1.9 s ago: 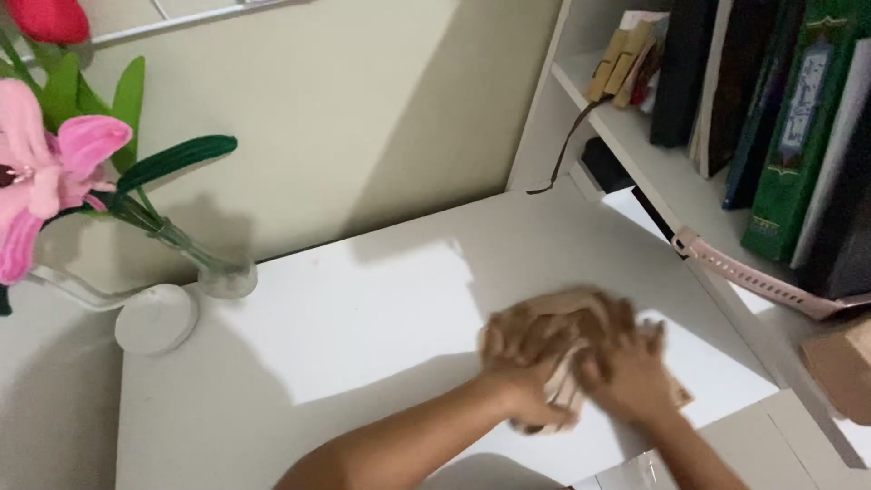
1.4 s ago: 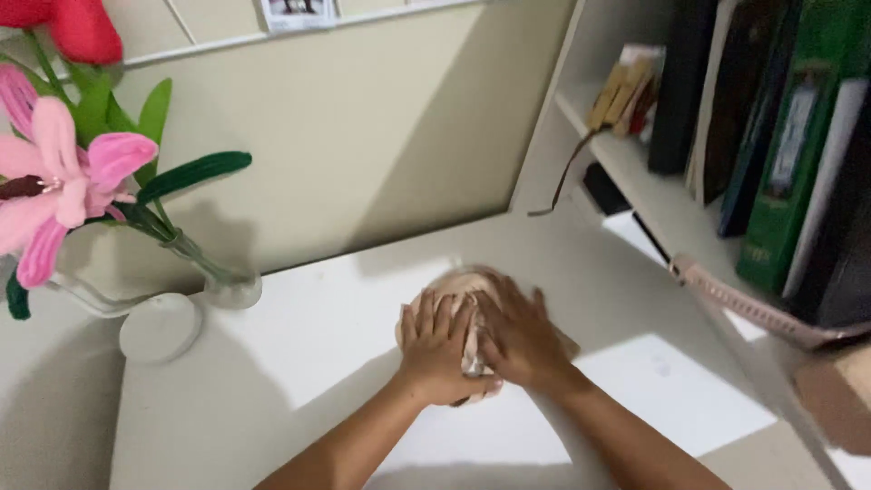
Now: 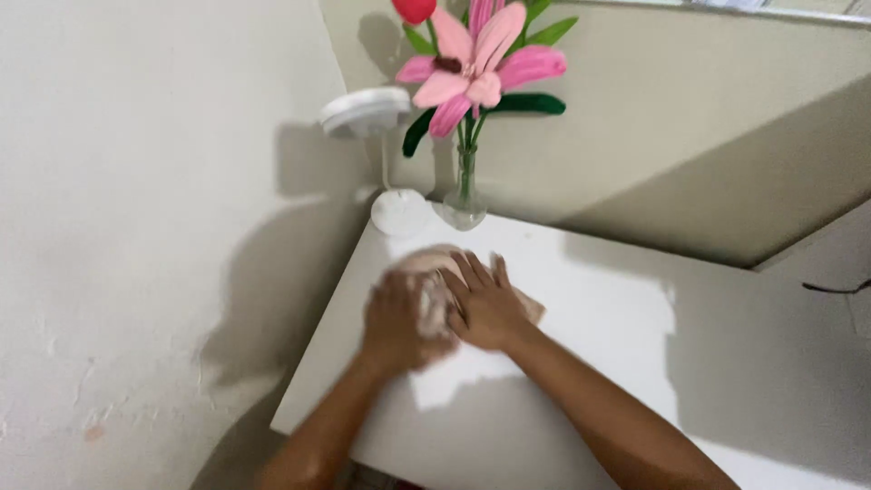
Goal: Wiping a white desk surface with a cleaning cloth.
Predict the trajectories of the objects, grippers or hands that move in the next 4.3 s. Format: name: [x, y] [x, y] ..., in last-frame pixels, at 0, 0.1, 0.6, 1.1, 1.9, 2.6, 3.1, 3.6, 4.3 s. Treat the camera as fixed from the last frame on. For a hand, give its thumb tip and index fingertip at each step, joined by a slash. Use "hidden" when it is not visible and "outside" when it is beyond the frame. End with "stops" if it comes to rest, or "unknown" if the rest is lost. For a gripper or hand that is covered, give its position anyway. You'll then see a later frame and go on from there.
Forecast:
beige cleaning cloth: [438, 299] [425, 294] [529, 256] [612, 265] [603, 312] [610, 283] [648, 290] [734, 319] outside
left hand: [459, 343]/[421, 271] [440, 335]/[398, 272] [556, 308]/[525, 234] [607, 291]/[612, 242] [596, 351]/[595, 298] [606, 314]/[608, 263] [643, 318]/[647, 262] [718, 350]/[737, 292] outside/[847, 473]
right hand: [451, 317]/[447, 273] [436, 309]/[428, 268] [527, 258]/[533, 223] [613, 264]/[629, 233] [591, 325]/[605, 280] [607, 290]/[620, 250] [645, 298]/[662, 258] [728, 324]/[755, 289] outside

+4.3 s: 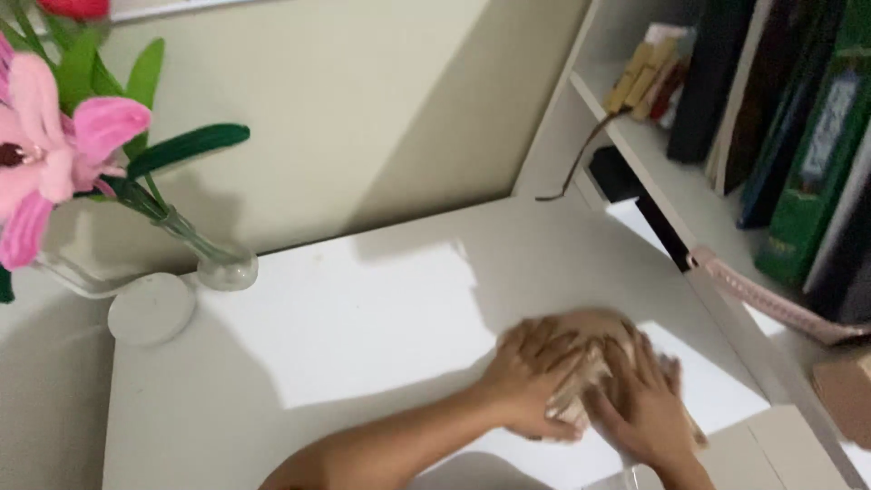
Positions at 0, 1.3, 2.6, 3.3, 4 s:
beige cleaning cloth: [588, 370] [363, 291] [227, 422] [309, 293] [397, 262]
left hand: [572, 427]/[581, 336] [385, 338]/[348, 273] outside/[202, 432] [326, 329]/[292, 277] [410, 293]/[382, 240]
right hand: [590, 389]/[606, 339] [347, 293]/[354, 253] [222, 433]/[206, 379] [306, 298]/[305, 256] [400, 263]/[405, 224]

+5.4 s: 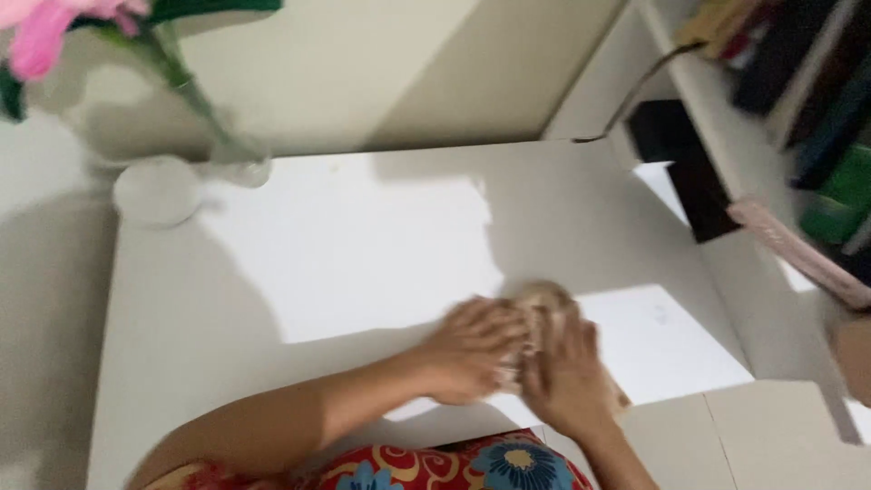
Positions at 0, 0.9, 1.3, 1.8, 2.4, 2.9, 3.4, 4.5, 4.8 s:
beige cleaning cloth: [539, 343] [142, 377] [471, 295] [240, 315] [469, 239] [407, 187] [503, 204] [323, 211] [491, 229]
left hand: [505, 383]/[529, 334] [143, 390]/[92, 362] [466, 333]/[455, 275] [251, 351]/[227, 307] [449, 270]/[458, 226] [406, 202]/[391, 162] [497, 220]/[491, 179] [342, 237]/[306, 198] [500, 259]/[480, 213]
right hand: [526, 355]/[545, 307] [152, 404]/[111, 352] [486, 317]/[490, 265] [243, 346]/[223, 289] [458, 230]/[467, 195] [401, 194]/[403, 153] [504, 213]/[517, 170] [306, 211]/[310, 173] [471, 225]/[494, 189]

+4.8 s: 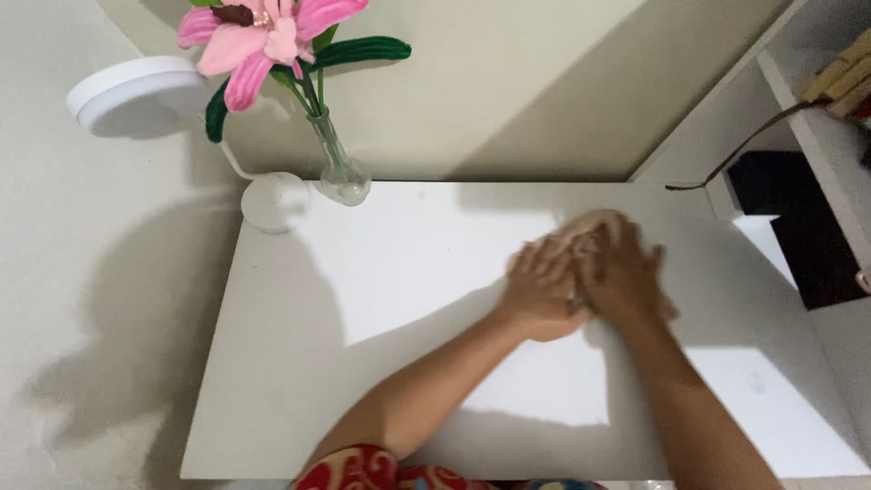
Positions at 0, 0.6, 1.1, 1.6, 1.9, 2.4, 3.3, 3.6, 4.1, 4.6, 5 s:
beige cleaning cloth: [588, 268] [473, 239] [691, 241] [813, 357] [755, 403] [490, 257] [445, 316] [345, 307] [393, 327] [466, 395] [527, 370]
left hand: [598, 300]/[577, 251] [494, 277]/[468, 229] [694, 268]/[689, 220] [802, 374]/[812, 331] [740, 454]/[761, 386] [493, 298]/[482, 249] [452, 374]/[431, 318] [352, 349]/[331, 301] [413, 373]/[394, 317] [465, 412]/[453, 371] [529, 418]/[512, 345]
right hand: [567, 261]/[592, 228] [459, 233]/[474, 200] [682, 224]/[704, 202] [816, 350]/[838, 324] [739, 398]/[793, 374] [473, 252]/[490, 212] [424, 324]/[438, 267] [322, 317]/[330, 259] [370, 347]/[373, 287] [478, 458]/[463, 380] [532, 415]/[529, 346]

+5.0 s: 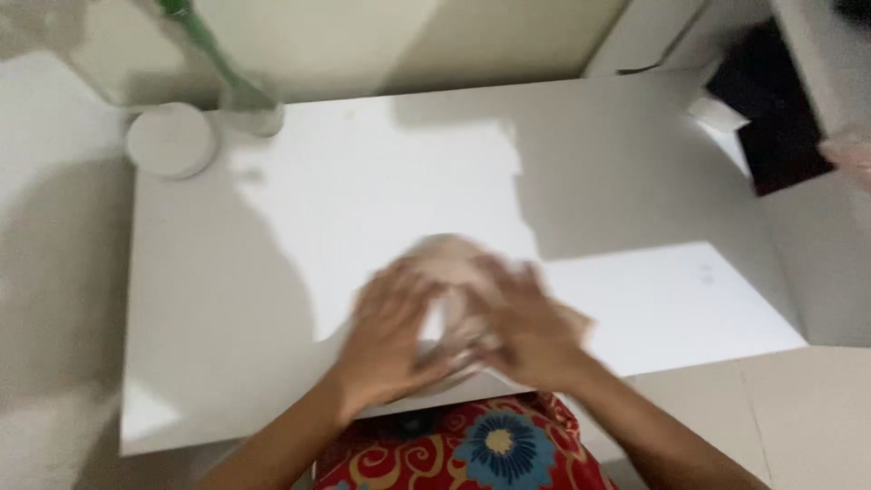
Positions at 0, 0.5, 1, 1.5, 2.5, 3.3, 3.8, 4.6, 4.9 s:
beige cleaning cloth: [459, 310] [462, 229] [558, 147] [389, 139] [747, 233] [422, 221] [380, 220] [353, 207] [250, 263]
left hand: [461, 358]/[443, 286] [451, 278]/[448, 219] [541, 169]/[547, 126] [412, 152]/[368, 112] [773, 273]/[750, 201] [429, 270]/[405, 205] [375, 244]/[357, 189] [351, 238]/[331, 191] [256, 283]/[215, 238]
right hand: [464, 355]/[462, 285] [453, 252]/[455, 197] [541, 146]/[555, 99] [380, 150]/[380, 92] [734, 246]/[771, 203] [421, 221]/[429, 176] [375, 217]/[377, 176] [339, 216]/[335, 166] [238, 269]/[227, 220]

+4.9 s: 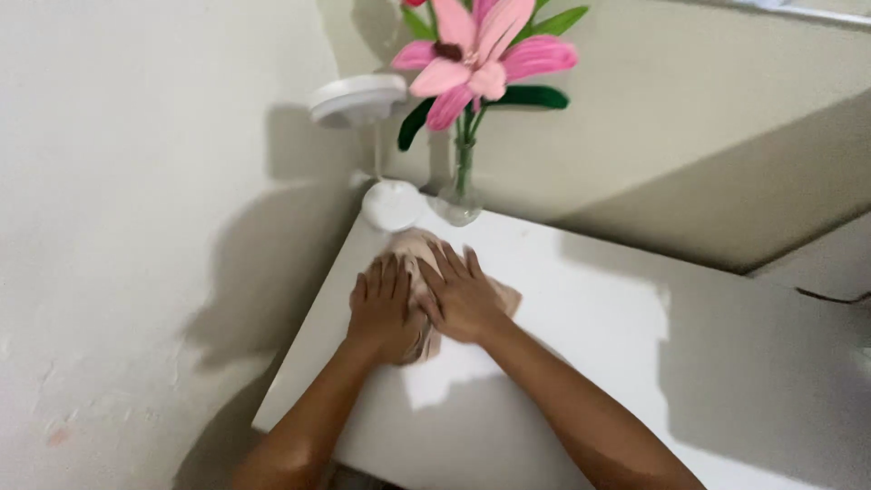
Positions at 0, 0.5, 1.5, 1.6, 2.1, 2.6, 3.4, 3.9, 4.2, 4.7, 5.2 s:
beige cleaning cloth: [425, 293] [350, 320] [626, 348] [632, 331] [739, 395] [547, 313] [608, 301] [724, 363] [792, 341] [749, 324] [532, 277]
left hand: [423, 310]/[405, 266] [360, 346]/[342, 310] [608, 401]/[605, 342] [614, 371]/[615, 321] [717, 418]/[720, 368] [533, 325]/[517, 280] [603, 313]/[600, 269] [699, 367]/[715, 328] [791, 357]/[806, 309] [729, 346]/[738, 298] [527, 318]/[518, 271]
right hand: [420, 295]/[421, 256] [335, 345]/[333, 281] [613, 353]/[626, 310] [611, 325]/[629, 289] [733, 390]/[762, 358] [550, 340]/[554, 298] [600, 303]/[607, 259] [720, 364]/[736, 317] [799, 315]/[824, 302] [738, 291]/[774, 280] [513, 272]/[534, 234]

